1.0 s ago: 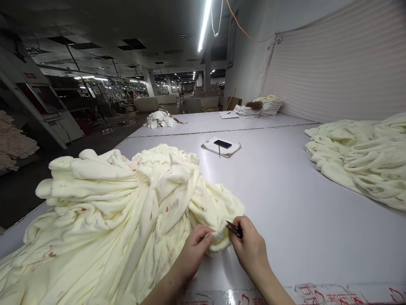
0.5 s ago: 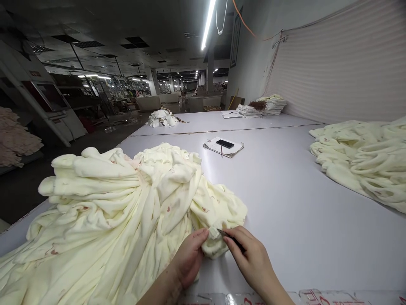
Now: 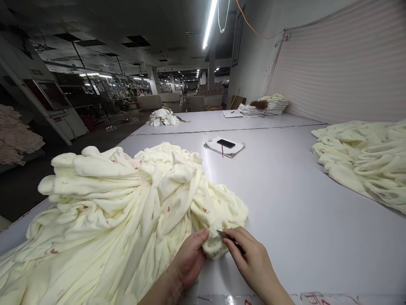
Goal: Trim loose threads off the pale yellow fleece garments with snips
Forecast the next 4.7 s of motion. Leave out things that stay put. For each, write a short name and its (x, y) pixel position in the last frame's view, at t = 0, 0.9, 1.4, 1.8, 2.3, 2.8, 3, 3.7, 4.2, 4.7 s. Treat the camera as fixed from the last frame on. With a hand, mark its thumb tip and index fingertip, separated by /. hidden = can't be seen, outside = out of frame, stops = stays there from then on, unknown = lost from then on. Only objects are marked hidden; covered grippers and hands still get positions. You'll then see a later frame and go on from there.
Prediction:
black thread snips: (230, 239) (237, 232) (216, 238) (226, 237) (225, 236) (221, 236) (243, 230) (237, 227) (233, 225) (231, 233)
pale yellow fleece garment: (212, 230) (191, 280) (191, 280) (191, 280) (191, 280) (191, 280) (191, 280) hidden hidden hidden
pale yellow fleece garment: hidden (215, 232) (206, 233) (209, 229) (205, 241) (205, 242) (197, 229) hidden hidden hidden
pale yellow fleece garment: hidden hidden hidden hidden hidden hidden (226, 210) (216, 215) (216, 218) (211, 223)
left hand: (210, 229)/(219, 228) (215, 255)/(208, 249) (205, 243)/(205, 238) (204, 244)/(206, 232) (207, 235)/(211, 235) (205, 236)/(209, 233) (199, 228)/(196, 236) (216, 228)/(220, 224) (214, 231)/(214, 219) (207, 218)/(217, 220)
right hand: (229, 241)/(223, 235) (232, 234)/(232, 240) (219, 240)/(214, 236) (225, 239)/(222, 232) (221, 235)/(218, 230) (219, 236)/(215, 233) (236, 232)/(231, 223) (230, 227)/(229, 225) (231, 229)/(228, 222) (224, 232)/(219, 228)

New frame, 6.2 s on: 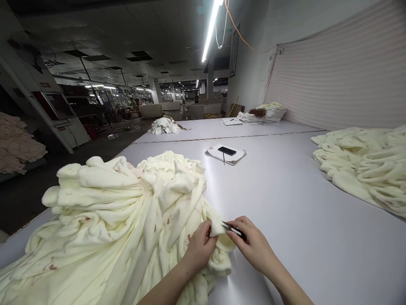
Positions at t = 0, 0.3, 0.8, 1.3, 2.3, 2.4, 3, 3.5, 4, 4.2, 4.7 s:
black thread snips: (235, 230) (229, 231) (233, 225) (226, 226) (225, 230) (224, 225) (235, 224) (209, 220) (242, 205) (237, 200) (242, 204)
pale yellow fleece garment: hidden hidden hidden hidden hidden hidden hidden (184, 227) (198, 226) (201, 222) (210, 209)
left hand: (215, 234)/(216, 237) (216, 235)/(214, 241) (213, 232)/(214, 222) (208, 231)/(211, 222) (208, 222)/(217, 220) (204, 221)/(216, 221) unknown
right hand: (229, 231)/(226, 227) (226, 229)/(221, 231) (233, 230)/(228, 227) (223, 224)/(220, 230) (221, 229)/(217, 228) (220, 223)/(217, 228) (233, 225)/(229, 228) (204, 216)/(200, 221) (233, 200)/(235, 208) (228, 195)/(232, 202) (229, 200)/(234, 207)

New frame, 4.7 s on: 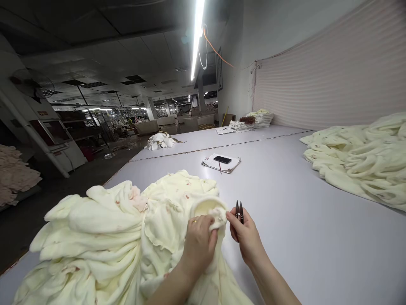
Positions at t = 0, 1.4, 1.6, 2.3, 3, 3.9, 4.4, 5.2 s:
black thread snips: (239, 213) (230, 244) (225, 242) (227, 241) (206, 206) (218, 228) (217, 226) (204, 249)
pale yellow fleece garment: (209, 222) (203, 239) (202, 237) (202, 239) (140, 254) hidden hidden hidden
pale yellow fleece garment: hidden hidden hidden hidden (198, 229) (195, 242) (194, 244) (184, 256)
left hand: (213, 229)/(217, 223) (206, 243)/(211, 238) (204, 247)/(213, 237) (198, 231)/(208, 239) (102, 246)/(103, 233) (190, 218)/(180, 201) (187, 224)/(184, 231) (169, 251)/(179, 250)
right hand: (226, 210)/(232, 217) (221, 242)/(219, 239) (222, 244)/(218, 239) (217, 239)/(216, 225) (203, 207)/(202, 202) (207, 229)/(206, 222) (210, 228)/(209, 215) (205, 252)/(195, 243)

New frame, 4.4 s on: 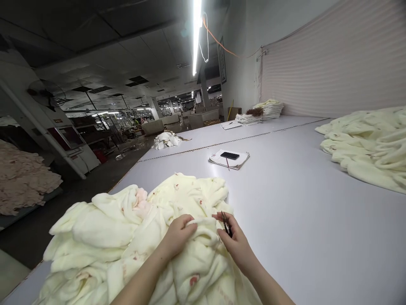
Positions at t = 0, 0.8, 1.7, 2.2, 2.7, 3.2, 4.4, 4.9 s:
black thread snips: (227, 225) (215, 251) (197, 244) (203, 212) (197, 199) (201, 213) (199, 196) (193, 189)
pale yellow fleece garment: (204, 244) (195, 258) (180, 262) (189, 239) (181, 240) hidden hidden hidden
pale yellow fleece garment: hidden hidden hidden hidden (183, 195) (192, 198) (189, 201) hidden
left hand: (196, 224)/(194, 231) (180, 252)/(189, 251) (176, 246)/(177, 262) (179, 233)/(181, 241) (174, 213)/(176, 215) (190, 203)/(189, 202) (184, 196)/(188, 198) unknown
right hand: (221, 227)/(219, 214) (216, 254)/(205, 244) (198, 245)/(188, 230) (197, 214)/(194, 213) (190, 198)/(189, 198) (196, 211)/(191, 212) (199, 195)/(196, 194) (190, 191)/(189, 189)

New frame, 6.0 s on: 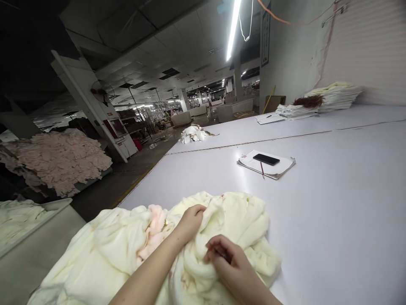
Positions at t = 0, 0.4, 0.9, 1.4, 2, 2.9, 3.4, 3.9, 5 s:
black thread snips: (219, 252) (236, 211) (220, 213) (217, 216) (197, 267) (213, 236) (225, 199) (233, 215) (303, 216)
pale yellow fleece garment: (206, 233) (201, 255) (186, 286) outside hidden hidden hidden hidden hidden
pale yellow fleece garment: hidden hidden (201, 233) (197, 246) (196, 234) (193, 254) (195, 247) (197, 242) hidden
left hand: (204, 214)/(210, 213) (217, 256)/(222, 255) unknown
right hand: (210, 252)/(208, 251) (229, 209)/(225, 207) (218, 217)/(217, 222) (215, 214)/(213, 211) (183, 271)/(179, 253) (210, 235)/(206, 235) (221, 204)/(218, 205) (239, 222)/(234, 220) (290, 218)/(287, 214)

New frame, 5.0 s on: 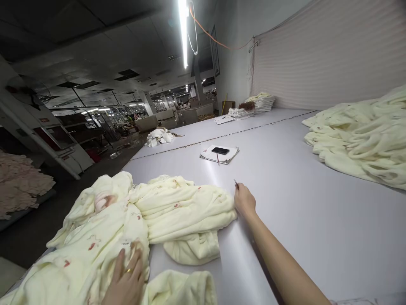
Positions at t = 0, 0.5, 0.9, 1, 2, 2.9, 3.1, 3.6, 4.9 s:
black thread snips: (237, 185) (205, 239) (208, 255) (227, 246) (216, 244) (215, 249) (235, 237) (216, 254) (222, 221)
pale yellow fleece garment: (193, 212) (200, 222) (202, 225) (206, 226) (201, 231) (199, 236) (193, 237) (185, 246) (154, 263)
right hand: (229, 188)/(229, 186) (199, 242)/(193, 244) (203, 262)/(198, 267) (223, 246)/(217, 245) (214, 249)/(209, 239) (214, 249)/(211, 241) (225, 237)/(227, 232) (216, 255)/(212, 245) (214, 224)/(219, 225)

